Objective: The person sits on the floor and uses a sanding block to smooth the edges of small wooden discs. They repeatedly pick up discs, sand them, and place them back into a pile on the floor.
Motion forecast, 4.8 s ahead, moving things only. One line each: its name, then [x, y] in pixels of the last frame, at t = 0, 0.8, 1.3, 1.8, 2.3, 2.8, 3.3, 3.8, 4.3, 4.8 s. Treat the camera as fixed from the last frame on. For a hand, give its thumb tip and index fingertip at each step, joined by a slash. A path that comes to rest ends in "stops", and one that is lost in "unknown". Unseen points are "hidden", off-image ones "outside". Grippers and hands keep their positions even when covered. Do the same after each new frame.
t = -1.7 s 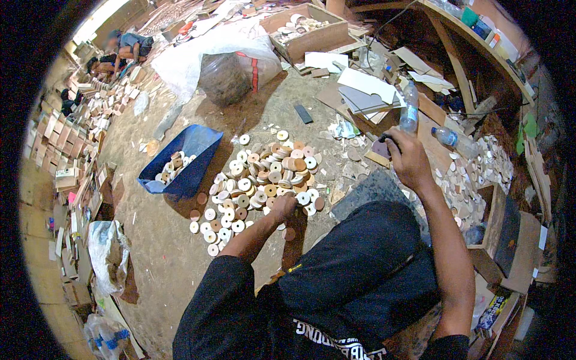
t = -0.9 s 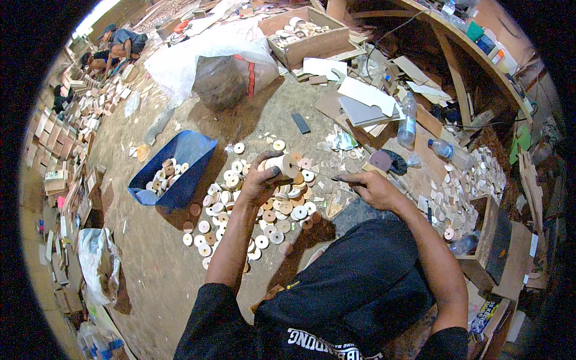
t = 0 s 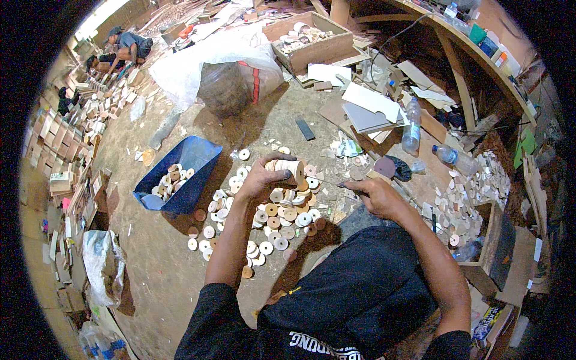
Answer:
thin metal threading rod: [322, 181] [326, 181] [328, 178] [327, 176] [328, 177] [328, 177] [329, 178] [333, 176] [346, 169] [351, 152]
stack of wooden discs: [286, 172] [292, 172] [301, 170] [300, 167] [301, 167] [302, 167] [302, 169] [309, 166] [329, 160] [348, 152]
left hand: [291, 174]/[292, 160] [289, 156]/[300, 156] [299, 166]/[302, 158] [295, 151]/[302, 154] [296, 150]/[300, 153] [297, 152]/[300, 155] [303, 159]/[303, 158] [304, 145]/[308, 151] [292, 139]/[307, 134] [329, 135]/[335, 128]
right hand: [365, 196]/[345, 184] [363, 195]/[344, 183] [362, 193]/[344, 181] [359, 192]/[343, 179] [360, 193]/[345, 180] [360, 193]/[346, 180] [361, 193]/[345, 181] [359, 190]/[349, 180] [361, 179]/[355, 172] [374, 165]/[372, 153]

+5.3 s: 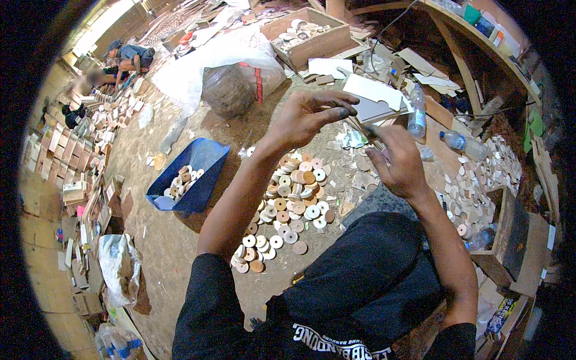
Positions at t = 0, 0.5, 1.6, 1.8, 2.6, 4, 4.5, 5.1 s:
thin metal threading rod: [358, 123] [363, 130] [359, 134] [360, 135] [371, 110] [379, 116] stops
stack of wooden discs: hidden hidden [292, 166] [290, 168] [368, 201] [376, 211] [377, 211] [371, 209]
left hand: [345, 114]/[355, 103] [275, 186]/[275, 171] [287, 174]/[298, 164] [287, 175]/[293, 166] [373, 213]/[365, 190] [377, 208]/[379, 202] [374, 214]/[380, 200] [368, 221]/[370, 197]
right hand: [372, 149]/[376, 131] [395, 158]/[391, 142] [389, 158]/[390, 158] [389, 158]/[390, 158] [406, 149]/[408, 148] [412, 155]/[412, 147] [409, 156]/[410, 143] [412, 156]/[412, 150]

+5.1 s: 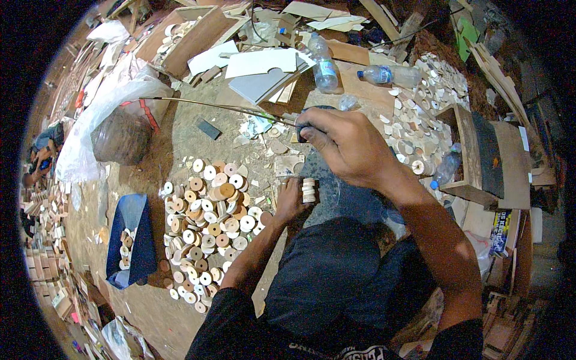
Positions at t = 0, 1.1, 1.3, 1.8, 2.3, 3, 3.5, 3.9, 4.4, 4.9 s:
thin metal threading rod: [232, 108] [227, 105] [227, 111] [225, 144] [229, 144] [226, 118] [231, 121] [247, 140] [244, 108] [249, 113]
stack of wooden discs: [309, 190] [313, 182] [255, 153] [156, 139] [144, 137] [170, 128] [176, 141] [196, 136] [265, 113] hidden
left hand: [311, 203]/[302, 177] [316, 193]/[305, 167] [271, 162]/[246, 147] [172, 140]/[147, 134] [180, 142]/[121, 138] [137, 148]/[144, 130] [151, 162]/[148, 141] [163, 159]/[167, 133] [184, 90]/[191, 91] [204, 95]/[213, 91]
right hand: [304, 136]/[303, 125] [304, 136]/[304, 122] [299, 137]/[295, 127] [270, 152]/[265, 146] [272, 153]/[270, 150] [265, 160]/[261, 152] [266, 156]/[261, 150] [270, 151]/[268, 145] [311, 111]/[303, 84] [292, 130]/[293, 120]

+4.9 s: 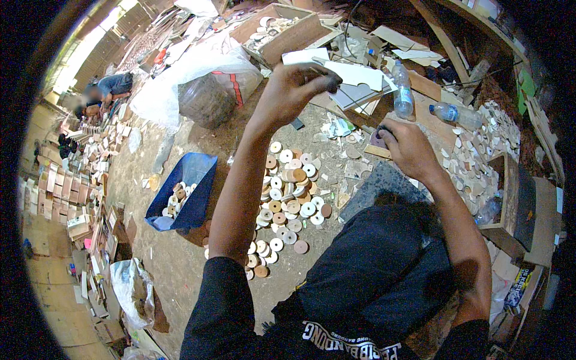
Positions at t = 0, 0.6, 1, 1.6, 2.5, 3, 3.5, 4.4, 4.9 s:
thin metal threading rod: [356, 111] [352, 103] [348, 103] [350, 107] [343, 108] [356, 103] [351, 100] [351, 103] [353, 107]
stack of wooden discs: hidden hidden hidden [283, 168] [316, 208] [314, 211] [303, 211] [306, 211] [305, 201]
left hand: [327, 85]/[332, 85] [301, 181]/[285, 184] [302, 184]/[280, 172] [291, 171]/[280, 166] [321, 216]/[313, 197] [322, 220]/[314, 203] [313, 223]/[307, 202] [315, 220]/[318, 207] [311, 208]/[312, 200]
right hand: [383, 134]/[384, 127] [385, 132]/[386, 131] [382, 133]/[384, 133] [382, 137]/[383, 135] [378, 139]/[379, 136] [400, 149]/[400, 143] [398, 146]/[397, 143] [394, 145]/[394, 143] [392, 145]/[391, 141]

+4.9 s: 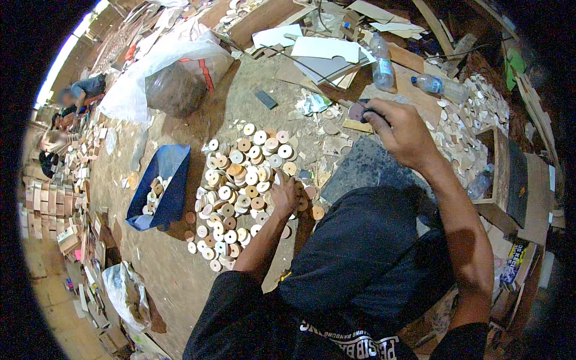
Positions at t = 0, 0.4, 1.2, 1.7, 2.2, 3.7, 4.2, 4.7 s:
thin metal threading rod: [322, 77] [325, 82] [298, 77] [296, 78] [303, 77] [317, 94] [321, 101] [322, 101]
stack of wooden discs: [284, 183] [284, 181] [289, 181] [288, 184] [287, 186] [292, 171] [299, 173] [297, 171]
left hand: [291, 190]/[291, 181] [292, 187]/[290, 178] [292, 189]/[294, 182] [295, 195]/[296, 183] [293, 191]/[293, 182] [297, 178]/[297, 173] [303, 179]/[302, 173] [302, 178]/[302, 171]
right hand: [370, 117]/[369, 112] [367, 118]/[366, 111] [361, 120]/[360, 112] [364, 120]/[363, 114] [363, 119]/[362, 112] [363, 118]/[365, 118] [358, 118]/[360, 118] [358, 120]/[356, 118]

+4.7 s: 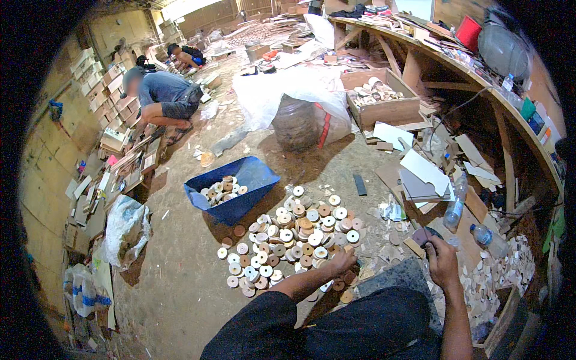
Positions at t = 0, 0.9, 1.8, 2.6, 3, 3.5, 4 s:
thin metal threading rod: [414, 220] [363, 229] [357, 233] [364, 231] [370, 232] [376, 232] [370, 221]
stack of wooden discs: [348, 255] [321, 206] [325, 211] [347, 217] [356, 216] [359, 216] [355, 205]
left hand: [348, 263]/[352, 257] [322, 211]/[324, 197] [328, 225]/[334, 207] [350, 197]/[355, 201] [344, 175]/[359, 194] [345, 172]/[363, 192] [342, 189]/[350, 180]
right hand: [429, 246]/[428, 243] [394, 256]/[385, 242] [390, 265]/[378, 247] [389, 258]/[378, 240] [392, 257]/[382, 239] [395, 257]/[385, 236] [387, 257]/[377, 232]

